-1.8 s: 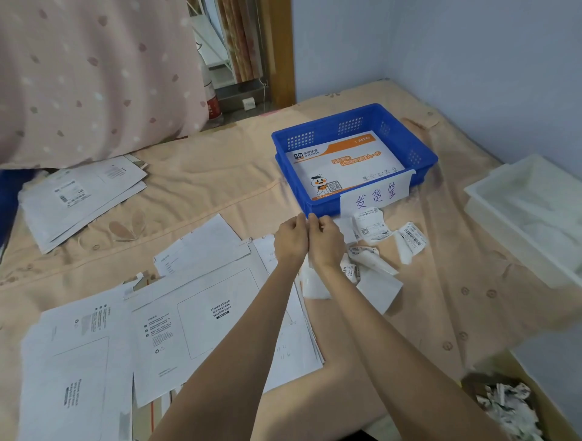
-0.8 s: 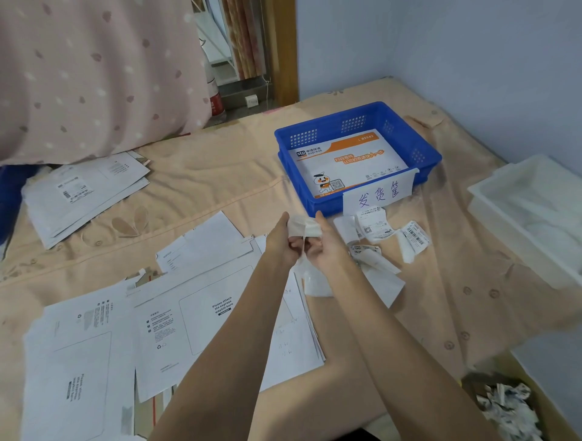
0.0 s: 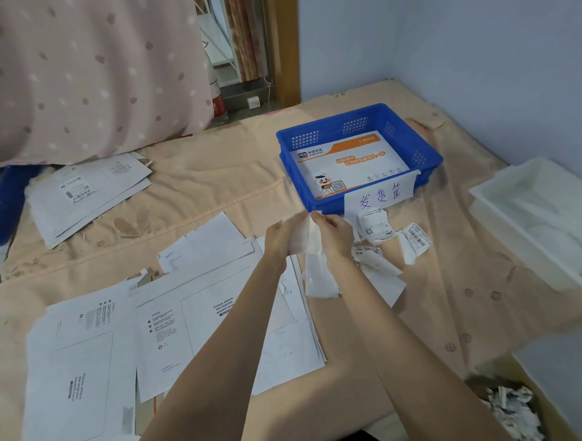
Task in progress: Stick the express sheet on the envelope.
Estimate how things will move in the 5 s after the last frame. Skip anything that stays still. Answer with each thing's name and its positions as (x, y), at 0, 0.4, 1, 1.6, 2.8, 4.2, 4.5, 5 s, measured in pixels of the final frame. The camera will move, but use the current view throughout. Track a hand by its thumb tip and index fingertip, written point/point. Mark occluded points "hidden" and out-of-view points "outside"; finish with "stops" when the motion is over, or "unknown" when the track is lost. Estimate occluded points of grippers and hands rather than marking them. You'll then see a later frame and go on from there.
printed express shipping label: (307, 236) (313, 232) (312, 232) (308, 231) (304, 234) (304, 234) (293, 232) (292, 234)
white label backing paper: (303, 235) (305, 232) (306, 221) (300, 229) (291, 233) (296, 223) (284, 226) (282, 228)
left hand: (303, 211)/(299, 220) (294, 219)/(290, 226) (301, 223)/(303, 222) (284, 228)/(290, 228) (283, 222)/(283, 226) (288, 218)/(295, 218) (287, 224)/(281, 228) (280, 228)/(271, 230)
right hand: (314, 213)/(313, 226) (325, 205)/(316, 223) (305, 224)/(315, 227) (302, 243)/(303, 237) (316, 205)/(309, 223) (314, 216)/(311, 223) (327, 208)/(311, 220) (310, 243)/(309, 238)

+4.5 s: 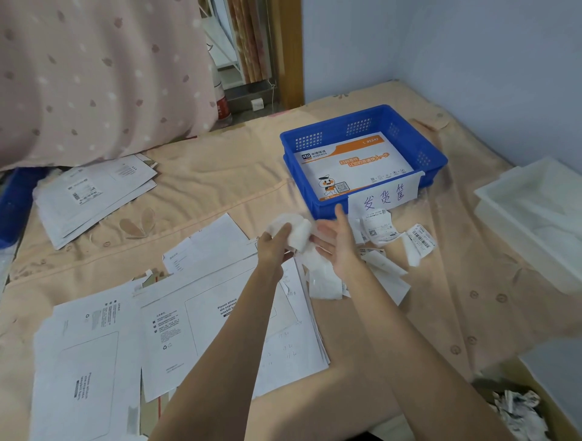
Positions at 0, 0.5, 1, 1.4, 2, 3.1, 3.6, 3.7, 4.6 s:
left hand: (291, 225)/(285, 229) (284, 229)/(275, 231) (293, 227)/(284, 240) (293, 223)/(288, 242) (287, 229)/(289, 243) (275, 232)/(282, 243) (287, 243)/(294, 242) (286, 242)/(292, 241) (289, 249)/(293, 248)
right hand: (331, 209)/(315, 221) (314, 244)/(312, 239) (307, 220)/(307, 242) (293, 246)/(305, 247) (292, 244)/(299, 239) (303, 239)/(298, 239) (300, 241)/(306, 231) (300, 240)/(307, 230) (307, 242)/(305, 240)

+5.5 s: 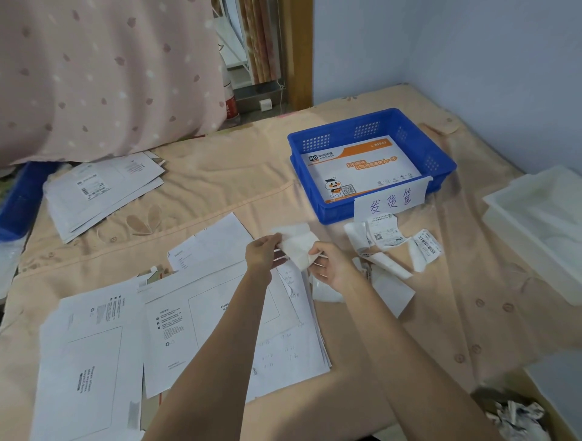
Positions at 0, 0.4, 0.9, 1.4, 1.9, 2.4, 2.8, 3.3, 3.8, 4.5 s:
printed express shipping label: (301, 249) (307, 251) (326, 260) (348, 265) (367, 268) (373, 271) (379, 274) (413, 271) (397, 244) (338, 260)
white label backing paper: (292, 235) (293, 235) (307, 242) (322, 247) (337, 246) (339, 246) (343, 246) (330, 234) (334, 293) (334, 293)
left hand: (280, 237)/(283, 240) (280, 239)/(281, 242) (296, 243)/(297, 247) (313, 245)/(314, 248) (328, 243)/(327, 245) (331, 242)/(332, 243) (335, 243)/(333, 244) (324, 229)/(320, 232) (355, 252)/(342, 228) (333, 254)/(332, 247)
right hand: (308, 255)/(308, 252) (316, 261)/(313, 258) (339, 270)/(335, 264) (361, 276)/(361, 274) (382, 281)/(376, 273) (388, 282)/(385, 277) (397, 289)/(389, 281) (428, 287)/(426, 287) (403, 265)/(403, 257) (358, 259)/(353, 243)

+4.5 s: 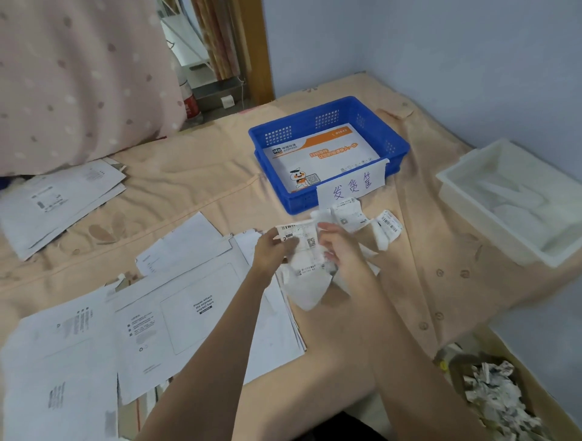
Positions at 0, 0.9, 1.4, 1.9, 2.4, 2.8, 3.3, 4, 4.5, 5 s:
printed express shipping label: (301, 246) (228, 261) (202, 282) (203, 304) (205, 300) stops
left hand: (295, 240)/(295, 234) (213, 250)/(211, 261) (182, 272)/(189, 281) (183, 296)/(191, 309) (183, 287)/(191, 300) (185, 289)/(191, 302) (185, 290)/(190, 307) (186, 285)/(187, 304) (181, 290)/(183, 306) (201, 305)/(196, 318)
right hand: (320, 243)/(314, 228) (265, 243)/(273, 234) (208, 268)/(211, 262) (202, 281)/(214, 289) (204, 273)/(214, 282) (206, 274)/(215, 282) (208, 272)/(219, 282) (199, 280)/(230, 263) (211, 274)/(219, 277) (214, 301)/(228, 284)

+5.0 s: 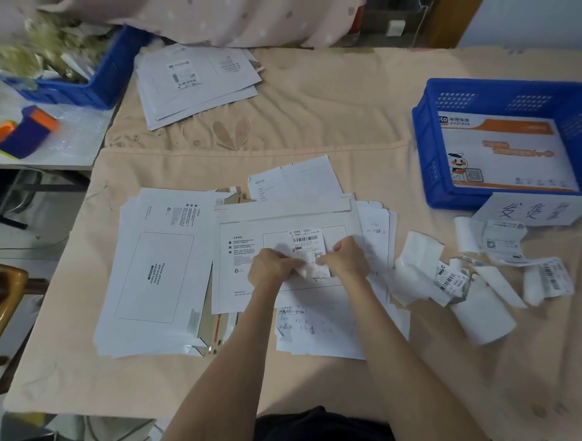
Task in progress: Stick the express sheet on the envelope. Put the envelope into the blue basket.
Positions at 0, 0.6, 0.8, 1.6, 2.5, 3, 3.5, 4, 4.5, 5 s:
printed express shipping label: (309, 253) (308, 254) (308, 255) (308, 255) (306, 254) (304, 246) (301, 235) hidden hidden hidden
white and orange express envelope: (287, 253) (287, 253) (287, 253) (287, 253) (284, 254) (275, 250) (299, 217) (321, 199) (334, 237) (361, 230)
left hand: (304, 259)/(292, 268) (304, 263)/(292, 269) (304, 271)/(291, 270) (299, 285)/(285, 265) (321, 249)/(325, 237) (332, 210)/(322, 216) (297, 131)/(301, 143) (286, 162)/(283, 162) (281, 233)/(264, 225) (305, 210)/(286, 201)
right hand: (316, 261)/(335, 250) (326, 260)/(337, 250) (318, 264)/(343, 253) (322, 275)/(335, 266) (359, 253)/(361, 251) (356, 220)/(340, 232) (308, 231)/(301, 244) (370, 214)/(379, 227) (396, 244)/(418, 246) (438, 243)/(464, 256)

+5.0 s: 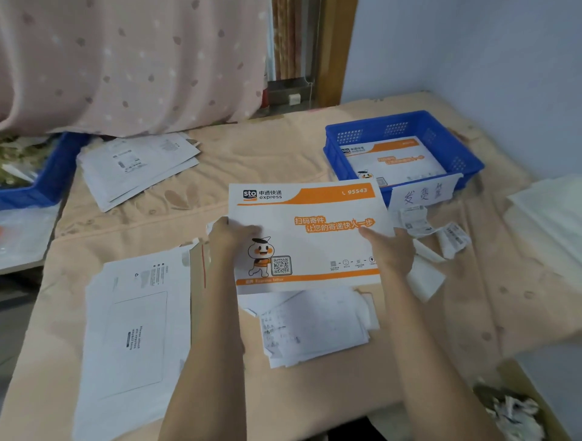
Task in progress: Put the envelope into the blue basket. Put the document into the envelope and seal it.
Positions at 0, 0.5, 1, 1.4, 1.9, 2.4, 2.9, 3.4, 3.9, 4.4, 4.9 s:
white and orange express envelope: (309, 235) (377, 210) (406, 176) (403, 152) (386, 169) (383, 175) (387, 170) (389, 165) stops
left hand: (262, 226)/(245, 228) (339, 195)/(313, 193) (376, 163)/(353, 162) (387, 145)/(357, 138) (374, 170)/(349, 151) (366, 175)/(352, 162) (379, 152)/(365, 146) (348, 161)/(342, 157) (273, 215)/(270, 211) (181, 284)/(181, 280) (182, 318)/(168, 309)
right hand: (364, 225)/(386, 232) (436, 200)/(452, 201) (462, 157)/(467, 164) (451, 134)/(458, 138) (429, 158)/(440, 148) (428, 167)/(439, 159) (425, 151)/(429, 149) (408, 142)/(402, 144) (331, 189)/(327, 187) (254, 247)/(250, 246) (214, 298)/(219, 296)

